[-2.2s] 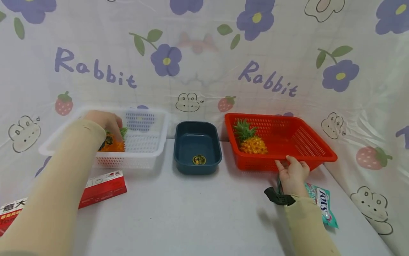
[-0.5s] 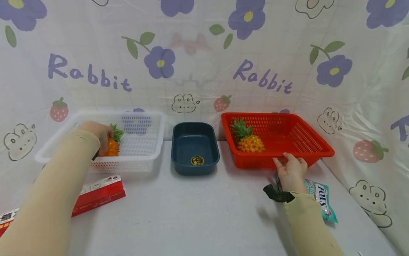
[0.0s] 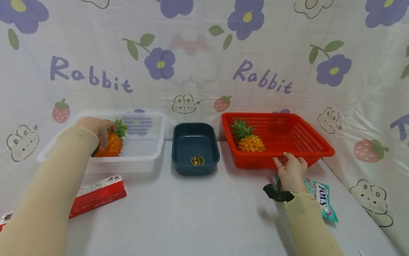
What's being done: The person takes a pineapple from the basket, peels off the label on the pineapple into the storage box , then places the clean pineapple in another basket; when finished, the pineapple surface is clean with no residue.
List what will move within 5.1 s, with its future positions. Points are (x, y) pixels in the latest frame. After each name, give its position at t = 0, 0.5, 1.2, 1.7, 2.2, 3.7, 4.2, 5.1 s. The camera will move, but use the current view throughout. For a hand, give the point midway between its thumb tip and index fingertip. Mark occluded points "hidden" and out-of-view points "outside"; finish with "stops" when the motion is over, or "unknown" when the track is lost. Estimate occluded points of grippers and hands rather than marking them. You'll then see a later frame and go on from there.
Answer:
pineapple with green crown: (112, 144) (115, 136) (140, 130) (166, 144) (186, 178) (189, 205) (188, 204) (187, 200)
round black and gold label: hidden hidden (132, 124) (153, 138) (172, 171) (177, 197) (176, 196) (175, 191)
left hand: (123, 139) (126, 131) (147, 129) (169, 146) (184, 176) (188, 195) (190, 191) (180, 191)
right hand: (289, 150) (288, 149) (288, 150) (289, 150) (288, 150) (232, 156) (212, 192) (214, 191)

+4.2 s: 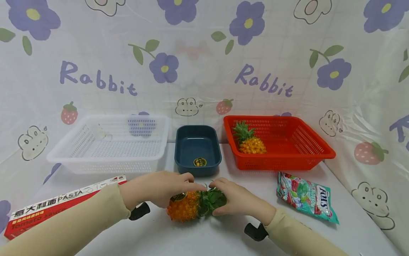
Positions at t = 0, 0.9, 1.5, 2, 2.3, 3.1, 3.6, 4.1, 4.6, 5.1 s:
pineapple with green crown: (190, 204) (189, 200) (192, 189) (192, 186) stops
round black and gold label: (179, 196) (178, 191) (181, 180) (182, 177) (182, 176) (182, 176) (182, 177) (180, 175) (186, 147) (199, 144)
left hand: (192, 191) (183, 192) (185, 182) stops
right hand: (214, 192) (215, 191) (216, 183) (216, 181) (216, 180) (191, 155) (184, 168) (187, 166) (192, 144) (206, 145)

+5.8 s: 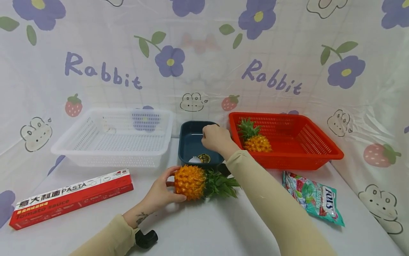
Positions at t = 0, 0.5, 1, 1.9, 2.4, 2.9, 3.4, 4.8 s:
pineapple with green crown: (196, 183) (194, 184) (194, 183) (193, 182) (194, 184) (206, 195) (225, 203) (227, 203)
left hand: (190, 177) (189, 177) (174, 173) (102, 144) stops
right hand: (209, 140) (189, 172) (188, 176) (187, 176) (188, 178) (206, 193) (224, 201) (219, 192)

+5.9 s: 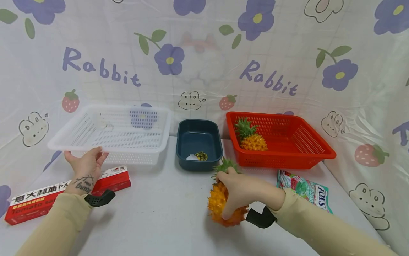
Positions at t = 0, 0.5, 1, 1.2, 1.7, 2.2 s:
pineapple with green crown: (228, 199) (226, 170) (256, 129) (274, 124) (283, 130) (282, 135)
right hand: (221, 193) (224, 167) (256, 129) (271, 126) (279, 129) (278, 134)

